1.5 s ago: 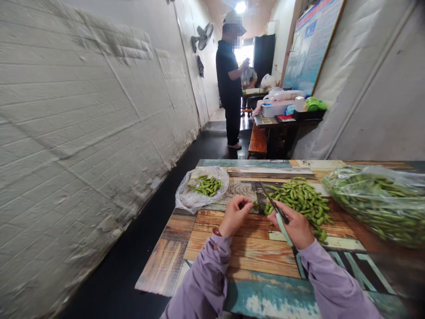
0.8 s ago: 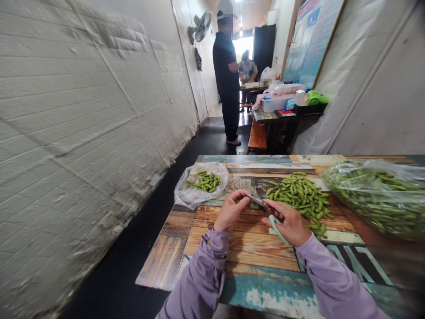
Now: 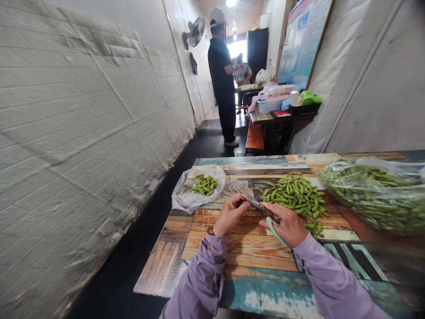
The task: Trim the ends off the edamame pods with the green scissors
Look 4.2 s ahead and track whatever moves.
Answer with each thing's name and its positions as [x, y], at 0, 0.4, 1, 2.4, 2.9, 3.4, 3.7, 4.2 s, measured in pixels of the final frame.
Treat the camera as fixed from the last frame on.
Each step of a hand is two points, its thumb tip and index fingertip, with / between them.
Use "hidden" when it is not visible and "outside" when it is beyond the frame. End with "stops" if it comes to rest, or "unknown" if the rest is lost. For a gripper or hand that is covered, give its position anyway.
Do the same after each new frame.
green-handled scissors: [266, 213] [270, 208] [267, 210] [287, 202] [280, 202] [278, 204] [277, 206] [272, 209]
left hand: [253, 203]/[253, 203] [246, 198]/[244, 196] [245, 198]/[242, 197] [255, 204]/[257, 205] [265, 211]/[265, 214] [254, 199]/[252, 198] [252, 199]/[255, 197] [253, 200]/[251, 200]
right hand: [263, 222]/[260, 205] [265, 215]/[264, 200] [263, 218]/[262, 201] [277, 203]/[279, 189] [271, 207]/[272, 192] [270, 208]/[271, 193] [269, 210]/[270, 194] [266, 214]/[265, 199]

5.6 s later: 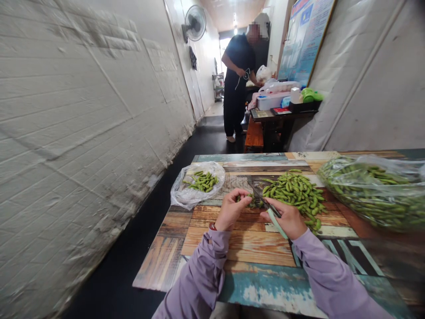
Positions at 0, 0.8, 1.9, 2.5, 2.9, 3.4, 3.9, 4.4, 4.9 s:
green-handled scissors: [269, 207] [267, 209] [268, 207] [282, 200] [291, 195] [291, 197] [289, 196] [275, 204] [265, 208]
green edamame pod: [244, 197] [242, 191] [242, 190] [232, 198] hidden hidden hidden hidden hidden
left hand: [252, 198]/[248, 196] [245, 193]/[240, 192] [243, 193]/[240, 190] [234, 187]/[236, 191] [213, 176]/[212, 170] [266, 202]/[262, 202] [259, 203]/[258, 201] [254, 199]/[251, 194] [251, 196]/[248, 194]
right hand: [262, 214]/[262, 199] [261, 216]/[260, 200] [263, 213]/[260, 200] [275, 204]/[269, 194] [285, 198]/[278, 188] [284, 197]/[278, 187] [282, 197]/[276, 187] [267, 209]/[265, 195] [262, 216]/[261, 197]

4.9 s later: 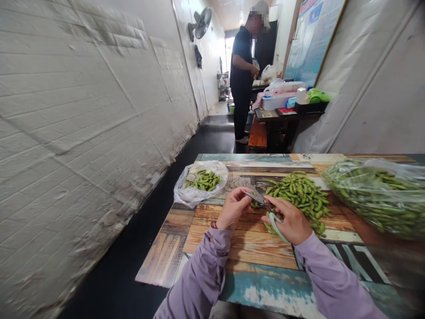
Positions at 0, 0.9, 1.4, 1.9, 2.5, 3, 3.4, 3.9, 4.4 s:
green edamame pod: [270, 229] [270, 229] [270, 229] [270, 229] [270, 229] [274, 228] [259, 208] [250, 198] [248, 199]
left hand: [255, 197]/[252, 194] [258, 200]/[257, 201] [248, 193]/[245, 190] [256, 199]/[253, 197] [245, 191]/[242, 190] [276, 231]/[278, 228] [269, 210]/[269, 211] [259, 198]/[259, 198] [260, 200]/[260, 201]

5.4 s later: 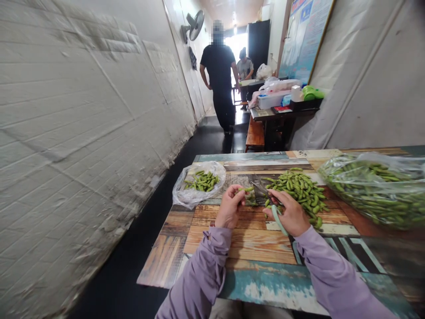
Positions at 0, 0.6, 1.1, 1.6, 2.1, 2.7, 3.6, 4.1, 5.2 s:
green-handled scissors: [272, 202] [269, 204] [270, 204] [282, 198] [279, 198] [282, 197] [280, 199] [273, 203] [268, 206]
green edamame pod: hidden hidden hidden hidden hidden hidden [255, 197] [244, 197] [244, 198]
left hand: [246, 191]/[241, 190] [250, 194]/[246, 193] [240, 190]/[237, 189] [264, 213]/[263, 214] [254, 204]/[255, 207] [269, 210]/[265, 210] [261, 200]/[258, 201] [256, 197]/[253, 193] [256, 198]/[254, 196]
right hand: [266, 208]/[267, 191] [264, 211]/[263, 195] [266, 210]/[264, 195] [274, 199]/[276, 186] [273, 200]/[275, 187] [274, 198]/[277, 185] [272, 202]/[274, 188] [267, 209]/[266, 193] [265, 214]/[262, 197]

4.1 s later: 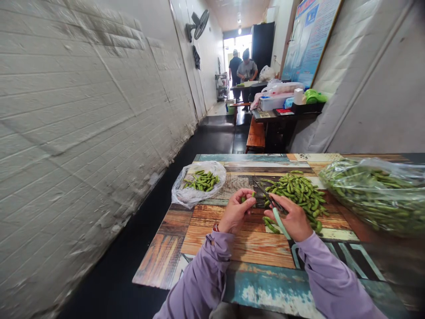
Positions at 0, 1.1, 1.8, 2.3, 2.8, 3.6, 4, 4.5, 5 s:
left hand: [257, 199]/[254, 195] [256, 199]/[255, 198] [250, 196]/[245, 194] [244, 194]/[239, 191] [247, 195]/[242, 192] [252, 197]/[245, 195] [252, 197]/[246, 195] [247, 194]/[242, 192] [273, 218]/[271, 219]

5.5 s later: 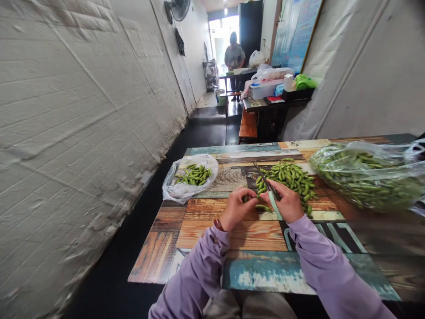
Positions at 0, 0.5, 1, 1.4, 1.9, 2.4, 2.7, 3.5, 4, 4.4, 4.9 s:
green-handled scissors: [270, 190] [265, 193] [259, 198] [259, 198] [259, 198] [262, 194] [261, 195] [261, 197] [274, 188] [269, 189] [262, 194]
green edamame pod: [248, 198] [243, 190] [234, 189] [235, 191] [234, 191] [233, 184] [238, 183] [234, 196] hidden hidden hidden
green edamame pod: [263, 208] [263, 208] [263, 208] [263, 208] [263, 208] [263, 208] [263, 208] [263, 208] [263, 208] [263, 206] [234, 191]
left hand: [259, 201]/[258, 200] [244, 187]/[247, 183] [245, 189]/[243, 187] [246, 191]/[245, 188] [247, 191]/[246, 193] [236, 183]/[234, 183] [238, 184]/[235, 184] [240, 185]/[237, 188] [262, 204]/[263, 202] [264, 208]/[266, 206] [247, 189]/[246, 188]
right hand: [262, 194]/[264, 181] [260, 198]/[260, 185] [255, 206]/[253, 187] [255, 206]/[253, 188] [256, 207]/[253, 191] [257, 201]/[257, 185] [256, 203]/[256, 186] [256, 204]/[255, 188] [266, 190]/[268, 178] [263, 193]/[265, 180] [257, 203]/[256, 186]

